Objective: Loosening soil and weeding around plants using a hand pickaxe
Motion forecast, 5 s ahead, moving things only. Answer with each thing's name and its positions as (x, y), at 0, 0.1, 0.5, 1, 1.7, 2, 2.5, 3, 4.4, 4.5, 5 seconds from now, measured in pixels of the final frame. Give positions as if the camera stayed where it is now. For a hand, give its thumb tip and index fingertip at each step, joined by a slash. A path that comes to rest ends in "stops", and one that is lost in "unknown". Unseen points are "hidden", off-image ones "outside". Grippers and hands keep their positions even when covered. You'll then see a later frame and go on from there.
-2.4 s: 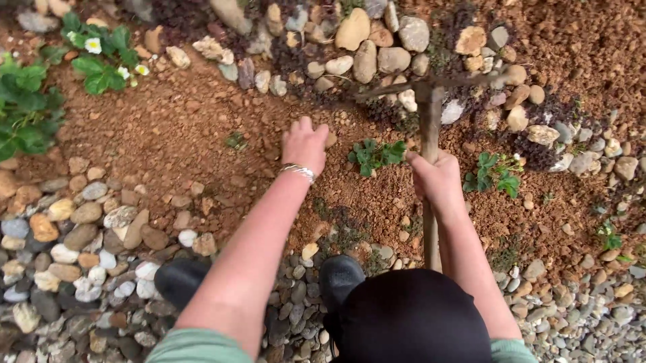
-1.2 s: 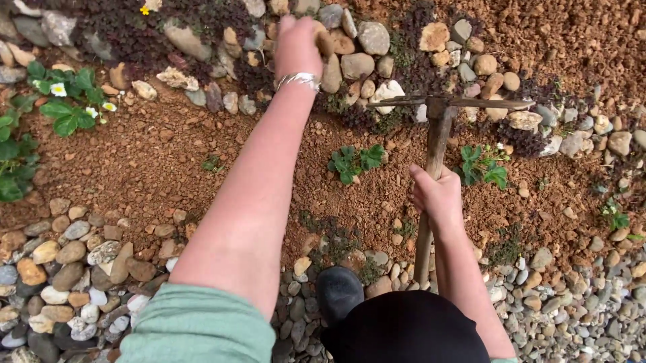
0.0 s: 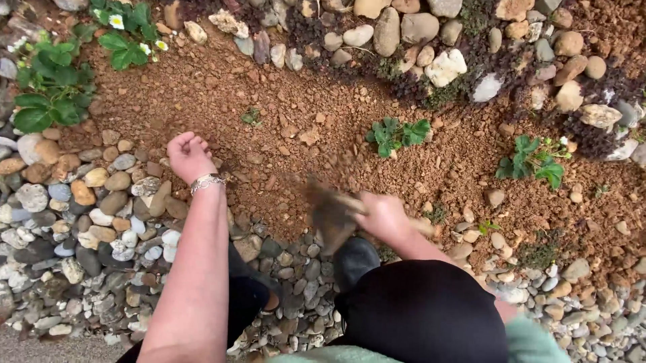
hand pickaxe with wooden handle: (348, 207) (318, 198) (389, 203) (487, 166) (418, 210) (386, 139) (470, 184) (416, 204) (362, 161) (355, 153) (401, 176)
left hand: (194, 143)/(191, 134) (194, 147)/(190, 138) (219, 131)/(214, 123) (272, 103)/(272, 94) (290, 119)/(292, 109) (274, 121)/(275, 107) (275, 126)/(275, 113) (305, 120)/(307, 114) (242, 100)/(257, 97) (237, 102)/(245, 99) (316, 130)/(317, 126)
right hand: (353, 213)/(360, 206) (334, 205)/(344, 202) (401, 215)/(411, 214) (465, 192)/(464, 200) (411, 222)/(413, 225) (395, 160)/(397, 162) (446, 204)/(444, 207) (407, 227)/(408, 232) (373, 177)/(375, 182) (366, 179)/(374, 182) (387, 195)/(386, 200)

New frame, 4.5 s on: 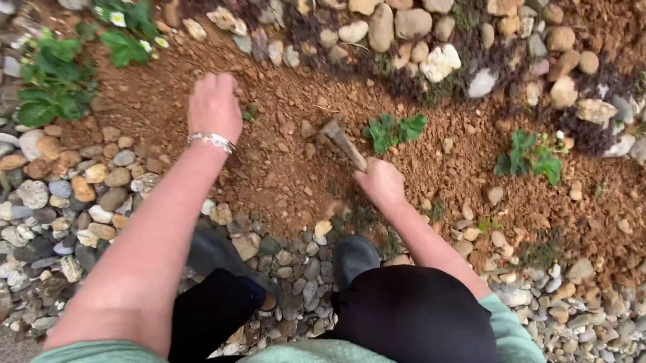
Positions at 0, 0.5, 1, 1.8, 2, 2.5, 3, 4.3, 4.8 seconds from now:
hand pickaxe with wooden handle: (346, 147) (391, 170) (389, 166) (366, 189) (354, 194) (356, 208) (356, 208) (449, 137) (403, 197)
small pale tan pebble: (447, 145) (447, 145) (447, 145) (447, 145) (447, 145) (459, 100) (475, 37) hidden hidden
left hand: (227, 98)/(234, 94) (308, 126)/(308, 122) (306, 113)/(301, 114) (299, 89)/(293, 89) (308, 117)/(305, 112) (320, 123)/(317, 115) (313, 127)/(309, 117) (77, 255)/(115, 237) unknown
right hand: (358, 173)/(365, 176) (378, 189)/(378, 194) (379, 191)/(382, 201) (366, 205)/(375, 202) (357, 209)/(371, 203) (439, 145)/(447, 139) (454, 41)/(473, 38) (438, 163)/(439, 182) (392, 221)/(397, 229)

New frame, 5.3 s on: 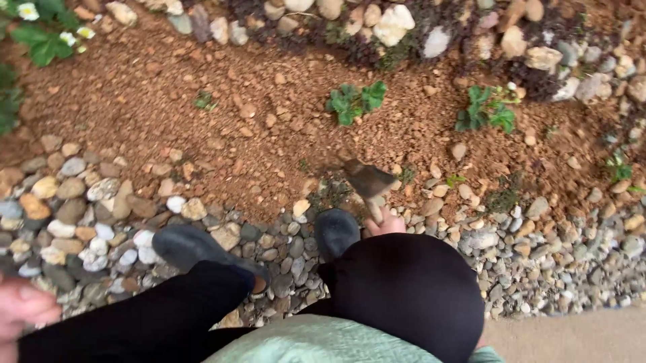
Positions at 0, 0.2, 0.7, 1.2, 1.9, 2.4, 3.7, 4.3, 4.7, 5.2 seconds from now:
hand pickaxe with wooden handle: (371, 196) (347, 173) (315, 172) (275, 196) (253, 160) (235, 211) (266, 206) (256, 188) (263, 159) outside
right hand: (368, 218)/(369, 212) (355, 200)/(370, 198) (331, 179)/(335, 191) (302, 200)/(309, 205) (269, 203)/(282, 205) (233, 240)/(241, 252) (255, 244)/(265, 251) (249, 231)/(255, 239) (257, 206)/(261, 215) outside

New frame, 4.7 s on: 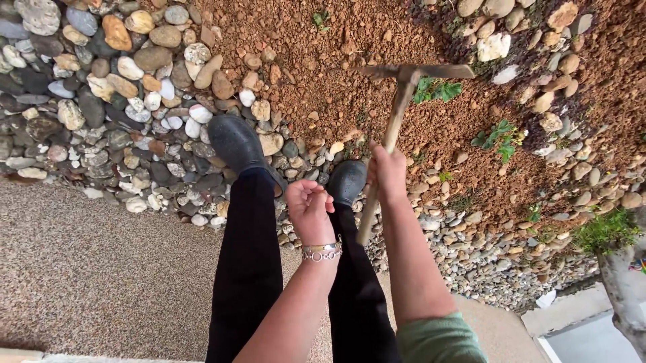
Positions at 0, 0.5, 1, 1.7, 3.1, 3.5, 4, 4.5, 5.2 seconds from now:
hand pickaxe with wooden handle: (396, 117) (456, 311) outside outside outside (597, 307) (423, 181) (460, 154) (486, 141)
left hand: (322, 196)/(313, 187) (271, 265)/(257, 254) outside outside outside (485, 328)/(487, 330) (479, 262)/(475, 262) (478, 263)/(477, 262) (461, 254)/(458, 250)
right hand: (372, 146)/(373, 153) (448, 345)/(455, 358) outside outside outside (589, 339)/(590, 348) (454, 193)/(456, 196) (480, 179)/(481, 179) (469, 178)/(469, 179)

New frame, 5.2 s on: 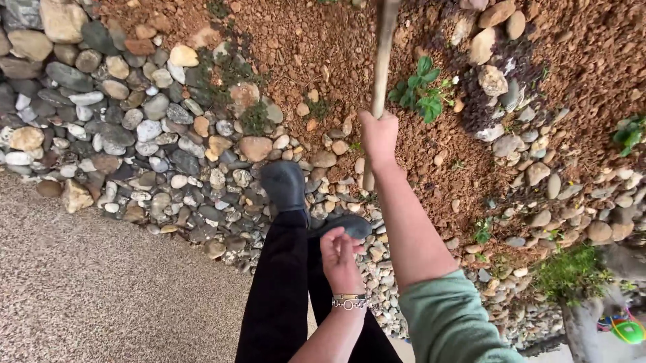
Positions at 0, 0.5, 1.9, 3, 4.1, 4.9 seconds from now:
hand pickaxe with wooden handle: (383, 55) (363, 30) (362, 88) (465, 98) (439, 169) (302, 138)
left hand: (346, 238)/(346, 234) (339, 235)/(341, 230) (337, 231)/(333, 225) (347, 230)/(343, 223) (359, 234)/(352, 224) (348, 217)/(347, 228)
right hand: (363, 119)/(362, 119) (347, 63)/(346, 64) (350, 110)/(347, 122) (450, 116)/(448, 127) (409, 173)/(403, 180) (359, 130)/(374, 119)

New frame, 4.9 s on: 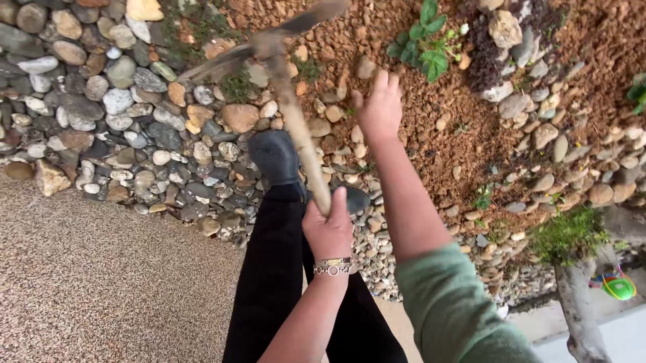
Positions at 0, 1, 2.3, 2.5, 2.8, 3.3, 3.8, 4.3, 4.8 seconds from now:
hand pickaxe with wooden handle: (288, 101) (217, 112) (226, 107) (223, 106) (211, 114) (223, 110) (299, 108) (354, 73) (345, 79)
oval grey-brown stone: (365, 68) (340, 88) (328, 94) (282, 115) (287, 123) stops
left hand: (343, 190)/(343, 202) (297, 188)/(310, 205) (305, 184)/(314, 197) (303, 180)/(315, 198) (296, 183)/(311, 200) (302, 178)/(316, 195) (315, 188)/(348, 205) (344, 193)/(339, 184) (335, 203)/(337, 200)
right hand: (354, 91)/(370, 77) (334, 100)/(337, 89) (326, 95)/(325, 94) (284, 124)/(286, 107) (334, 108)/(325, 93) (338, 115)/(335, 107) (336, 129)/(317, 140) (344, 87)/(345, 102) (335, 93)/(335, 111)

